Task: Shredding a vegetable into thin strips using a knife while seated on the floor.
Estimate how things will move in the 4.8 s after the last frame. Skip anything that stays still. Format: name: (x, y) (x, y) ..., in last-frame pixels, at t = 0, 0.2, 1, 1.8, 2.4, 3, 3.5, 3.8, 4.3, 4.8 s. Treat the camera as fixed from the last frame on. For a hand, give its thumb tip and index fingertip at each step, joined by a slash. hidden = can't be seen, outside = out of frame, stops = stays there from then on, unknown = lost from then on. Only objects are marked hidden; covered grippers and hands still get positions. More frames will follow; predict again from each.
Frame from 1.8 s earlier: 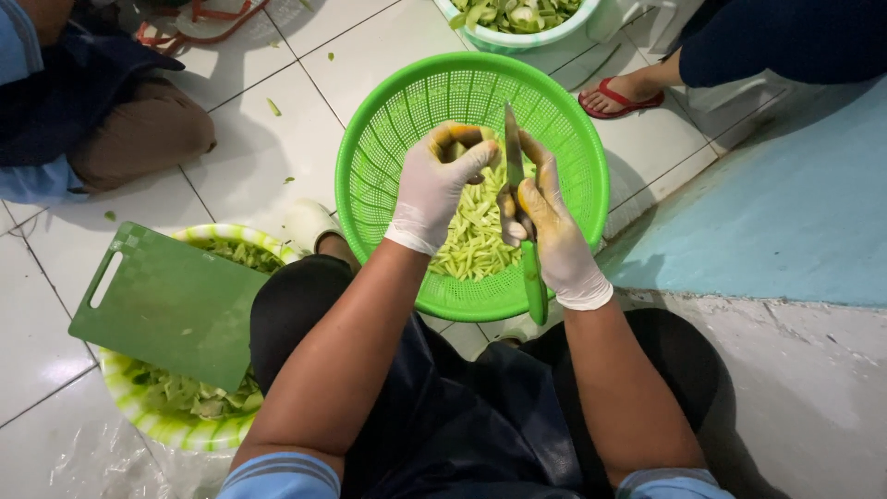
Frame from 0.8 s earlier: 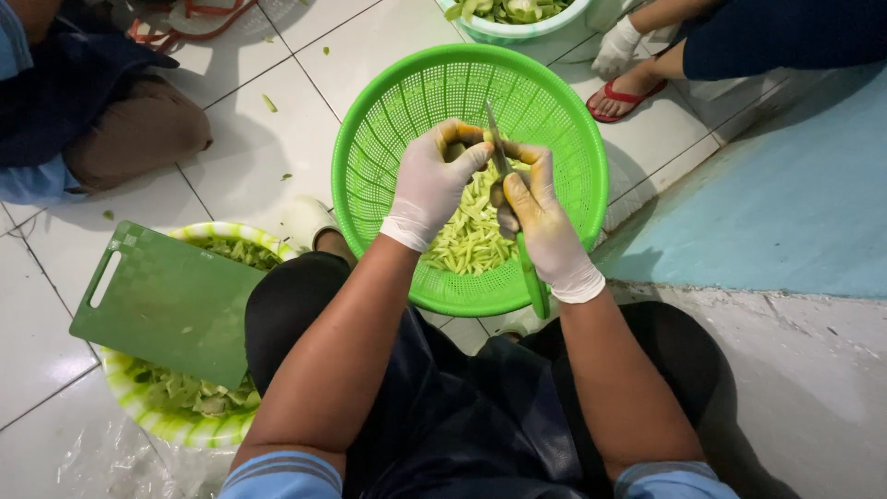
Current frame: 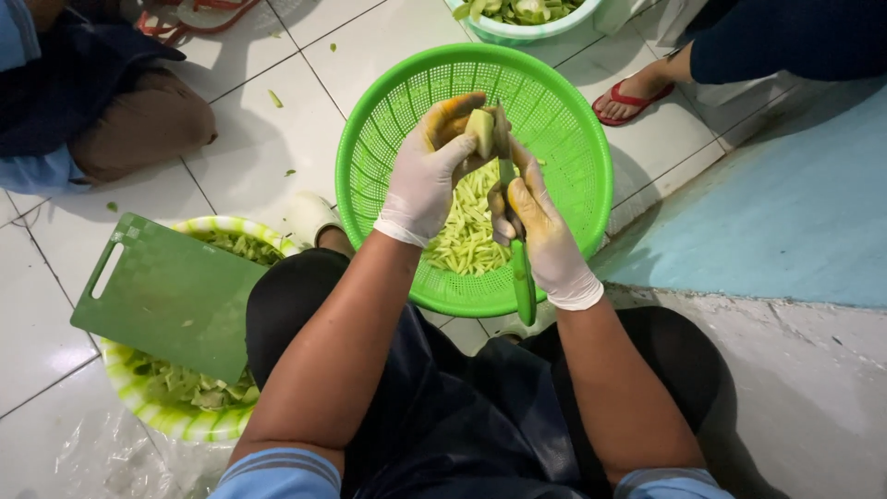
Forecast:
small peeled green vegetable piece: (480, 132) (480, 137) (475, 141) (492, 142) (484, 141) (467, 135) (476, 150) (468, 144) stops
left hand: (473, 140)/(479, 98) (470, 127)/(476, 103) (474, 124)/(478, 102) (507, 149)/(501, 125) (489, 137)/(481, 121) (470, 136)/(475, 121) (487, 155)/(485, 137) (474, 145)/(480, 130) (478, 147)/(477, 125) (484, 144)/(479, 131)
right hand: (515, 181)/(501, 137) (522, 175)/(504, 137) (510, 180)/(493, 142) (513, 179)/(505, 133) (522, 174)/(499, 142) (494, 187)/(492, 134) (504, 187)/(497, 155) (491, 188)/(486, 143) (503, 181)/(495, 145) (490, 186)/(487, 138)

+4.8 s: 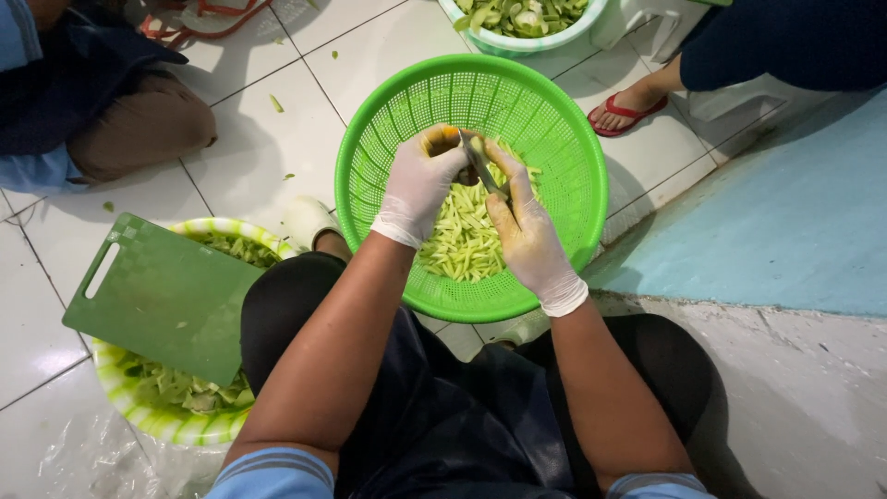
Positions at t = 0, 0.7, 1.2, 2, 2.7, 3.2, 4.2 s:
green-handled knife: (504, 208) (516, 223) (503, 219) (509, 221) (533, 196) (525, 222) (507, 231)
left hand: (484, 149)/(480, 137) (468, 158)/(474, 123) (475, 144)/(468, 123) (483, 160)/(478, 143) (427, 179)/(418, 175) (406, 218)/(402, 211) (435, 85)/(468, 101)
right hand: (491, 190)/(488, 143) (511, 178)/(497, 142) (494, 192)/(483, 151) (500, 182)/(492, 160) (526, 190)/(518, 175) (514, 185)/(505, 184) (511, 201)/(489, 159)

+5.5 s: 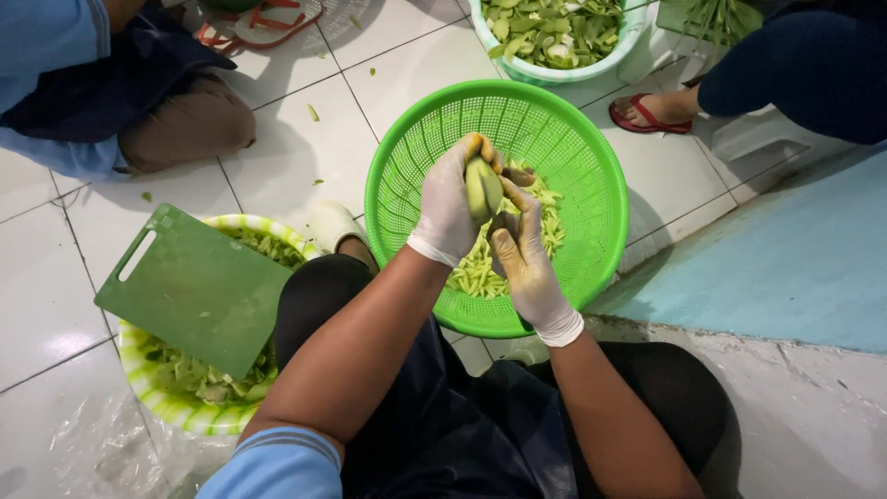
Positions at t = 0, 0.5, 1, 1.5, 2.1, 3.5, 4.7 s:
green-handled knife: (506, 238) (505, 241) (510, 249) (498, 250) (498, 246) (539, 229) (529, 247)
large peeled green vegetable chunk: (481, 189) (492, 196) (474, 178) (472, 175) (489, 189) (510, 154) (480, 154)
left hand: (476, 136)/(490, 160) (480, 142)/(494, 171) (441, 123)/(471, 152) (426, 121)/(463, 147) (432, 132)/(488, 161) (494, 151)/(484, 143) (463, 126)/(470, 123)
right hand: (494, 230)/(498, 183) (509, 218)/(508, 184) (515, 219)/(491, 191) (497, 232)/(490, 182) (504, 227)/(499, 191) (555, 198)/(547, 153) (535, 202)/(537, 164)

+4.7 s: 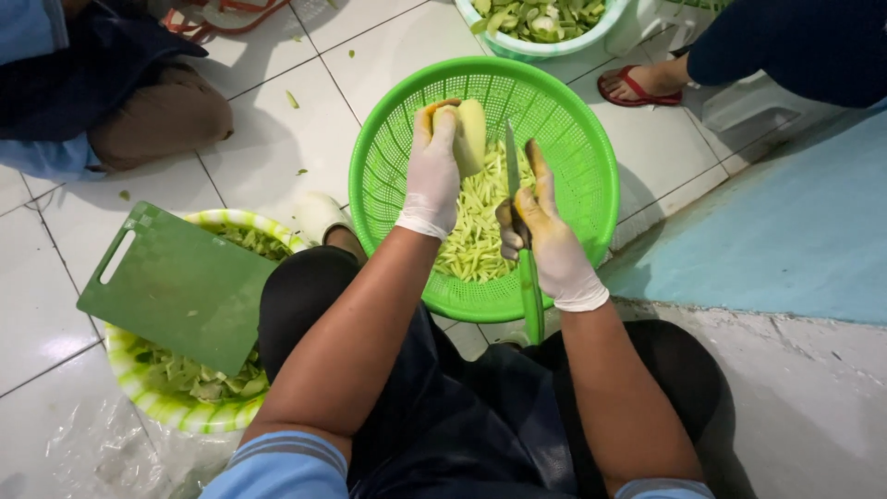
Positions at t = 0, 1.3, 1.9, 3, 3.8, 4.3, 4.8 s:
green-handled knife: (523, 231) (512, 214) (530, 229) (505, 219) (511, 217) (525, 207) (512, 201)
large peeled green vegetable chunk: (468, 136) (476, 152) (487, 159) (472, 142) (483, 149) (487, 165) (483, 159)
left hand: (450, 107)/(457, 103) (472, 127)/(472, 130) (480, 126)/(481, 136) (456, 110)/(462, 119) (471, 124)/(472, 130) (486, 132)/(490, 142) (464, 122)/(475, 141)
right hand: (527, 184)/(529, 144) (502, 199)/(502, 148) (518, 181)/(508, 142) (497, 208)/(489, 158) (503, 203)/(497, 155) (516, 178)/(521, 132) (501, 189)/(502, 142)

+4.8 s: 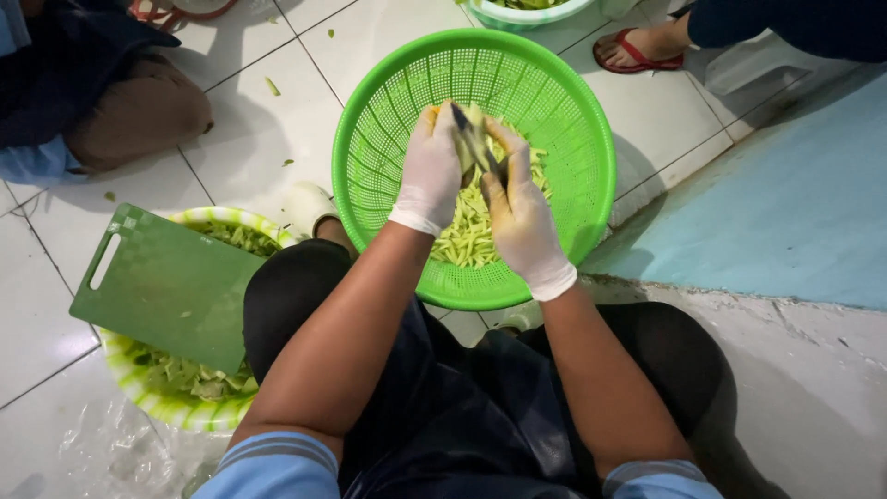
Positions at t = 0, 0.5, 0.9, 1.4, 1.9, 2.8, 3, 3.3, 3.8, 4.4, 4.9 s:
green-handled knife: (499, 183) (490, 204) (503, 183) (491, 204) (491, 201) (520, 187) (527, 195) (525, 195) (537, 194) (518, 204) (515, 203)
large peeled green vegetable chunk: (470, 139) (454, 120) (476, 143) (456, 125) (457, 120) (489, 167) (470, 153) (463, 142) (464, 142) (454, 136) (451, 131)
left hand: (446, 100)/(461, 119) (422, 85)/(438, 95) (463, 109)/(475, 125) (431, 87)/(445, 101) (431, 94)/(452, 90) (491, 159)/(488, 143) (474, 105)/(484, 116) (495, 138)/(490, 119) (505, 146)/(498, 121) (494, 132)/(477, 117) (483, 119)/(473, 112)
right hand: (488, 170)/(486, 120) (478, 191)/(473, 136) (490, 164)/(484, 118) (485, 201)/(479, 141) (479, 199)/(471, 137) (516, 159)/(513, 130) (529, 157)/(516, 128) (533, 160)/(507, 132) (539, 148)/(522, 129) (521, 161)/(506, 121) (514, 161)/(504, 115)

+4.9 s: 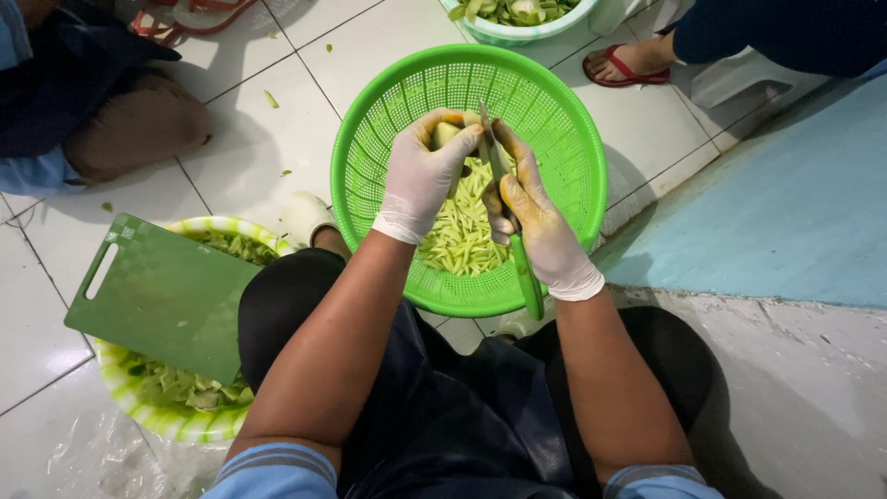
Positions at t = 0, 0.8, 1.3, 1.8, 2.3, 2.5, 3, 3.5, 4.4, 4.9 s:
green-handled knife: (510, 211) (511, 212) (514, 212) (508, 211) (513, 215) (514, 212) (512, 216) (503, 218) (492, 204) (487, 223)
large peeled green vegetable chunk: (448, 141) (452, 144) (445, 139) (446, 140) (446, 139) (447, 142) (442, 146) (450, 160) (446, 132) (448, 135)
left hand: (479, 130)/(469, 123) (485, 129)/(473, 126) (474, 129)/(459, 115) (469, 133)/(460, 118) (480, 142)/(471, 128) (475, 139)/(470, 121) (467, 139)/(466, 129) (433, 98)/(466, 121) (420, 106)/(433, 105) (422, 98)/(460, 90)
right hand: (510, 171)/(499, 126) (514, 165)/(496, 128) (510, 174)/(498, 133) (505, 177)/(493, 137) (511, 173)/(502, 140) (515, 168)/(499, 138) (508, 171)/(498, 137) (497, 177)/(491, 136) (480, 201)/(479, 145) (484, 191)/(469, 153)

